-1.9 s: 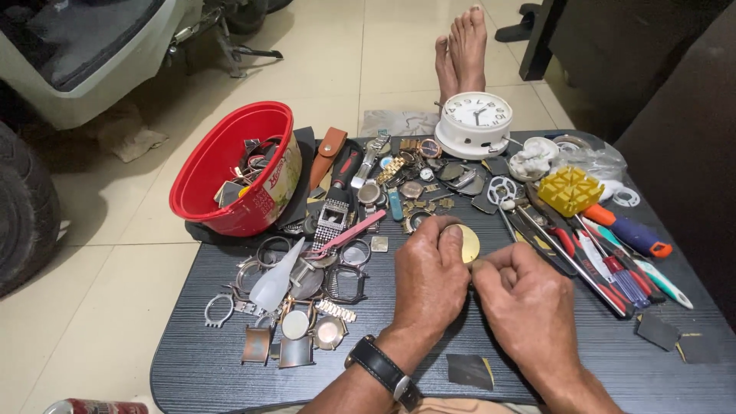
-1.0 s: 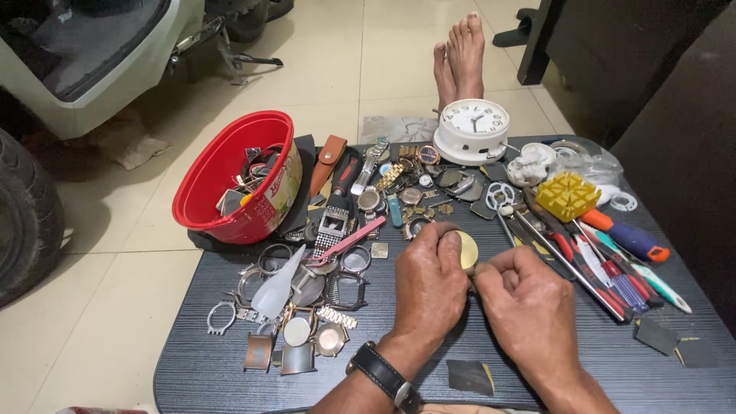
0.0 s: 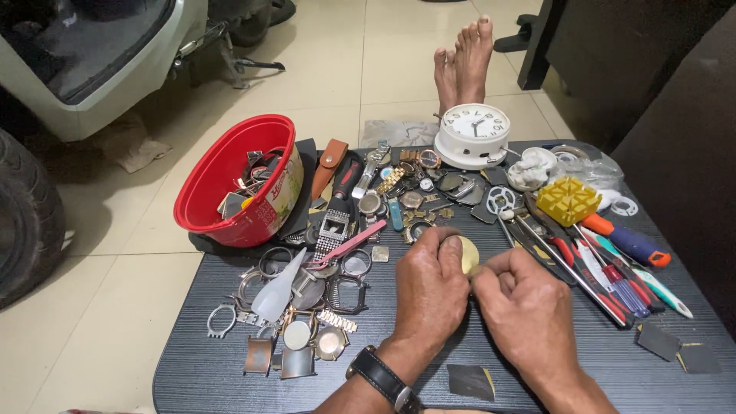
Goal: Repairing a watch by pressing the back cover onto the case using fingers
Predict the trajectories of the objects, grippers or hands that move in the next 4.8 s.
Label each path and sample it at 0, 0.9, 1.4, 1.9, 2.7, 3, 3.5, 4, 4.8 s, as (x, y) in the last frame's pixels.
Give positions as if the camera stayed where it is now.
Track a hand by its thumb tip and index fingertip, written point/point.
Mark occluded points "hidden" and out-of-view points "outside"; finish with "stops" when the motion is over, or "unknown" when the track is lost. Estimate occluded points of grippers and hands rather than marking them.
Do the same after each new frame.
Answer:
left hand: (454, 244)/(459, 239) (453, 244)/(458, 237) (456, 243)/(459, 235) (455, 245)/(460, 239) (456, 244)/(461, 239) (457, 241)/(457, 235) (469, 249)/(463, 247) (457, 245)/(459, 243) (454, 243)/(457, 243)
right hand: (484, 278)/(486, 290) (481, 279)/(481, 290) (484, 272)/(487, 283) (479, 278)/(479, 290) (491, 256)/(490, 267) (482, 267)/(483, 275) (485, 260)/(481, 269) (482, 266)/(485, 275) (486, 268)/(489, 284)

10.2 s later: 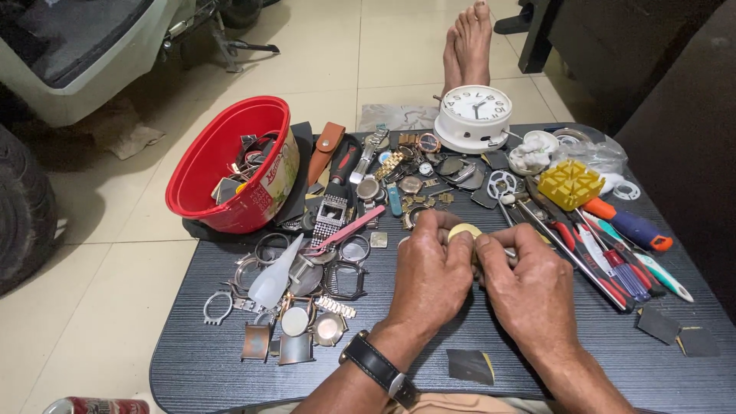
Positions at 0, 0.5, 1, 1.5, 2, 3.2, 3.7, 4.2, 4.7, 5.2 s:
left hand: (462, 238)/(460, 228) (454, 238)/(457, 223) (451, 238)/(456, 222) (451, 239)/(456, 224) (454, 239)/(456, 224) (451, 236)/(456, 222) (449, 237)/(454, 222) (452, 232)/(449, 217) (462, 237)/(460, 228) (456, 232)/(458, 226)
right hand: (484, 244)/(488, 255) (478, 255)/(482, 265) (478, 261)/(482, 270) (484, 250)/(488, 260) (484, 248)/(486, 257) (487, 251)/(488, 263) (481, 265)/(483, 273) (486, 246)/(480, 254) (488, 244)/(487, 245) (488, 257)/(488, 268)

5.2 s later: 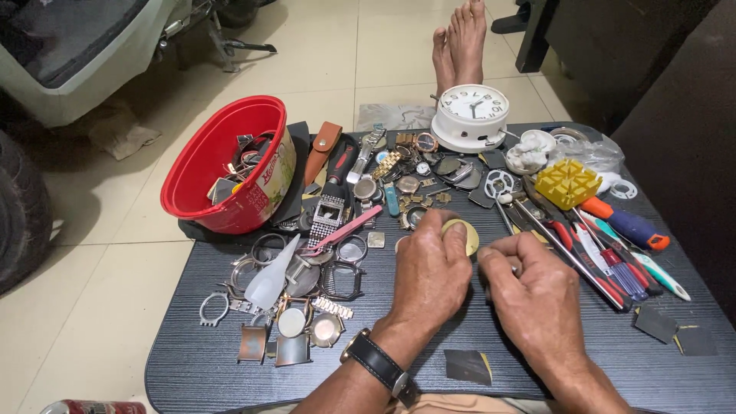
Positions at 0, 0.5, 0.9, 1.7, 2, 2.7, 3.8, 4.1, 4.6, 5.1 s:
left hand: (456, 232)/(457, 225) (450, 238)/(448, 229) (450, 242)/(446, 235) stops
right hand: (488, 257)/(488, 267) (481, 265)/(483, 270) (484, 261)/(488, 273) (483, 261)/(490, 274) (481, 259)/(491, 273) (479, 265)/(487, 278) (479, 270)/(488, 285) (478, 262)/(486, 273) (476, 260)/(485, 274) (480, 250)/(487, 267)

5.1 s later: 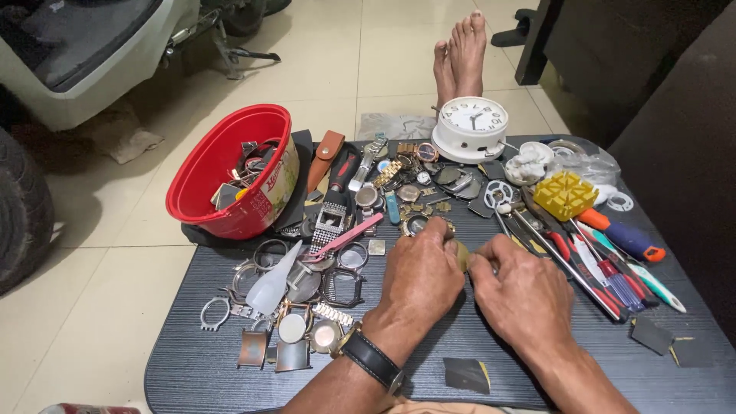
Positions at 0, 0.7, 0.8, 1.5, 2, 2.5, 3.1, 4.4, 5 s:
right hand: (478, 258)/(485, 275) (476, 272)/(483, 287) (478, 262)/(487, 275) (469, 261)/(478, 275) (475, 262)/(483, 276) (476, 267)/(485, 282) (478, 271)/(487, 283) (483, 281)/(483, 286) (478, 280)/(479, 282)

